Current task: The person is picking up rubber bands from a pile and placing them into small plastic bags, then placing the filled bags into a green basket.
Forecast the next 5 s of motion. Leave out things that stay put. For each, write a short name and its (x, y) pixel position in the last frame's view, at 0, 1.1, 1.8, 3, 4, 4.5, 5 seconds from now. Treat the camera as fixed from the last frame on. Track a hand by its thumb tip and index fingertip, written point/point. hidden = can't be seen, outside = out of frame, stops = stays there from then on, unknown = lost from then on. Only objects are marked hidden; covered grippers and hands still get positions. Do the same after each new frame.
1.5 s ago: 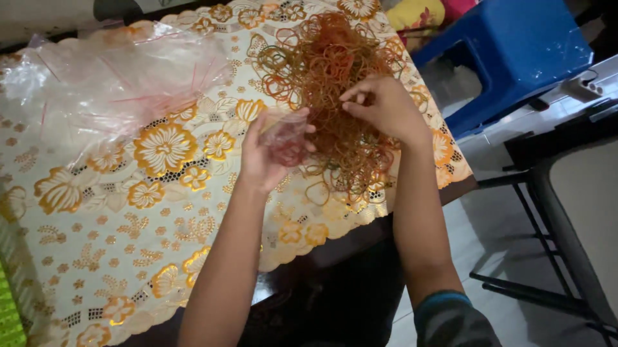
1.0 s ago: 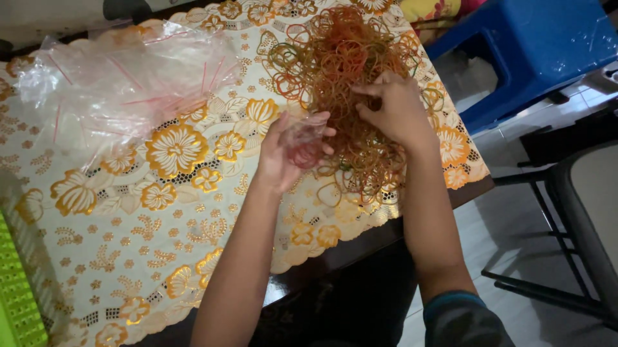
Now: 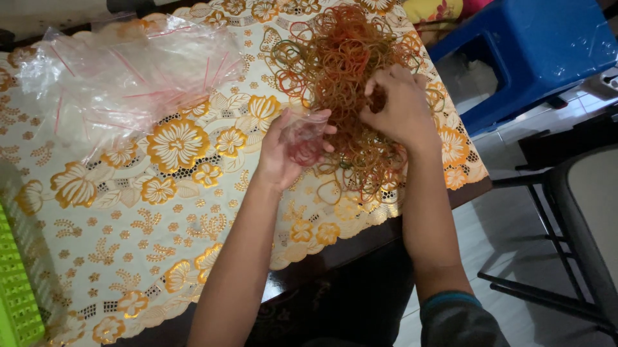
small clear zip bag with red rubber bands: (305, 140) (306, 141) (306, 141) (305, 141) (303, 142) (286, 146) (224, 180)
left hand: (288, 111)/(328, 114) (288, 111)/(329, 114) (288, 111)/(329, 114) (289, 110)/(324, 117) (285, 112)/(326, 113) (258, 117)/(304, 110) (182, 154)/(237, 144)
right hand: (362, 115)/(369, 97) (359, 118)/(361, 108) (362, 113)/(361, 101) (372, 92)/(359, 87) (370, 95)/(369, 83) (351, 120)/(342, 95) (267, 150)/(253, 130)

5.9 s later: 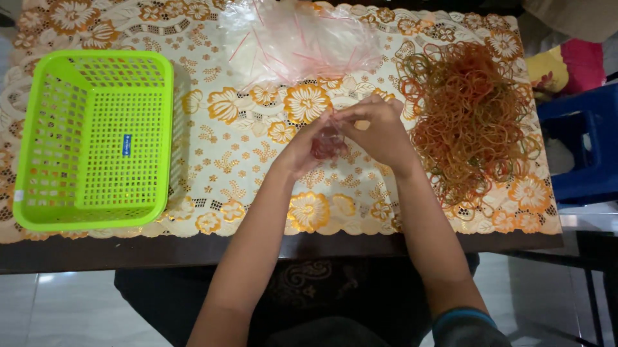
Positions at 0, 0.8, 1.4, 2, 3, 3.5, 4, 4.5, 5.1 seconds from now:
small clear zip bag with red rubber bands: (328, 140) (332, 149) (332, 145) (332, 145) (331, 143) (333, 148) (333, 154) (339, 157) (420, 165)
left hand: (327, 113)/(348, 119) (335, 116)/(343, 142) (336, 115)/(349, 135) (330, 111)/(351, 131) (329, 110)/(350, 131) (336, 123)/(352, 139) (340, 126)/(354, 148) (344, 135)/(358, 145) (418, 134)/(439, 162)
right hand: (338, 129)/(334, 118) (331, 148)/(329, 146) (339, 139)/(345, 130) (337, 137)/(332, 127) (332, 133)/(332, 129) (340, 144)/(334, 142) (344, 143)/(338, 143) (346, 142)/(344, 139) (474, 145)/(481, 132)

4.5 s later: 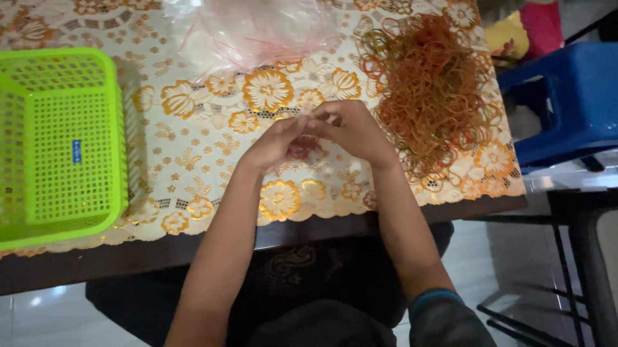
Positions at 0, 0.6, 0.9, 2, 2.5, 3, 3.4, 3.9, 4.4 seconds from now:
small clear zip bag with red rubber bands: (304, 142) (386, 141) (399, 131) stops
left hand: (307, 118)/(322, 127) (379, 109)/(404, 137) (391, 102)/(423, 124) (388, 99)/(419, 122) (389, 101)/(421, 122) (387, 101)/(420, 122) (389, 100)/(420, 123) stops
right hand: (309, 125)/(306, 122) (434, 116)/(441, 101) (481, 133)/(482, 128) (464, 128)/(468, 118) (464, 117)/(467, 128) (458, 130)/(470, 127) (457, 131)/(465, 113) (455, 130)/(462, 125) (464, 130)/(464, 129)

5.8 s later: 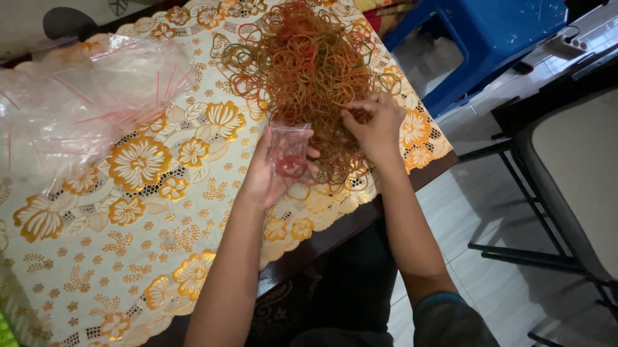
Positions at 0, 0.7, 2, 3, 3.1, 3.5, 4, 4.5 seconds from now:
small clear zip bag with red rubber bands: (291, 150) (286, 150) (251, 158) (148, 214) (150, 210) (166, 212) (185, 209) (168, 223)
red rubber band: hidden hidden (282, 121) (226, 194) (225, 187) (173, 181) hidden hidden
left hand: (265, 128)/(312, 133) (258, 127)/(306, 130) (214, 135)/(262, 131) (111, 194)/(184, 190) (112, 193)/(184, 184) (140, 194)/(194, 189) (171, 188)/(203, 194) (154, 194)/(188, 213)
right hand: (341, 115)/(344, 106) (340, 121)/(343, 116) (286, 121)/(284, 106) (226, 199)/(226, 199) (230, 191)/(232, 191) (174, 188)/(178, 187) (181, 204)/(177, 214) (188, 196)/(186, 191)

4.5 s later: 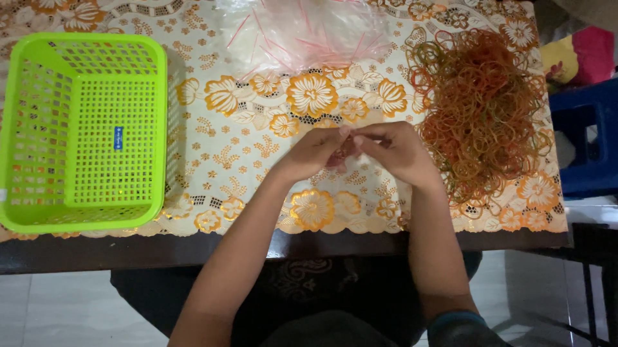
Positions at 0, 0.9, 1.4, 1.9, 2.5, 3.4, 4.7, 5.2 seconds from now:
small clear zip bag with red rubber bands: (341, 151) (340, 150) (341, 151) (343, 147) (342, 146) (340, 142) (329, 139) (335, 141)
left hand: (352, 123)/(356, 153) (346, 123)/(352, 155) (345, 128)/(347, 158) (349, 136)/(354, 132) (347, 130)/(349, 126) (341, 128)/(344, 119) (344, 139)/(341, 129) (341, 136)/(336, 129)
right hand: (355, 140)/(349, 135) (352, 148)/(345, 139) (358, 159)/(358, 146) (360, 150)/(360, 143) (359, 136)/(360, 129) (354, 129)/(357, 118) (346, 130)/(343, 127) (347, 127)/(346, 127)

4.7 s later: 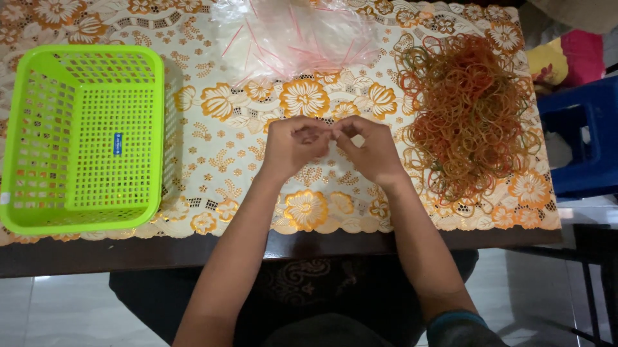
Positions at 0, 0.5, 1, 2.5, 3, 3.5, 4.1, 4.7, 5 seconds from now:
small clear zip bag with red rubber bands: (320, 142) (325, 143) (335, 142) (349, 137) (390, 118) (340, 123) (296, 130) (105, 187) (96, 199)
left hand: (334, 141)/(330, 132) (330, 139)/(326, 132) (325, 138)/(321, 131) (334, 137)/(332, 133) (312, 117)/(317, 122) (327, 133)/(329, 120) (277, 137)/(270, 124) (96, 216)/(83, 201) (81, 226)/(70, 213)
right hand: (336, 133)/(332, 130) (336, 130)/(335, 130) (349, 128)/(349, 126) (351, 113)/(352, 118) (410, 90)/(408, 92) (358, 107)/(362, 98) (321, 114)/(322, 109) (120, 159)/(120, 154) (116, 170)/(116, 168)

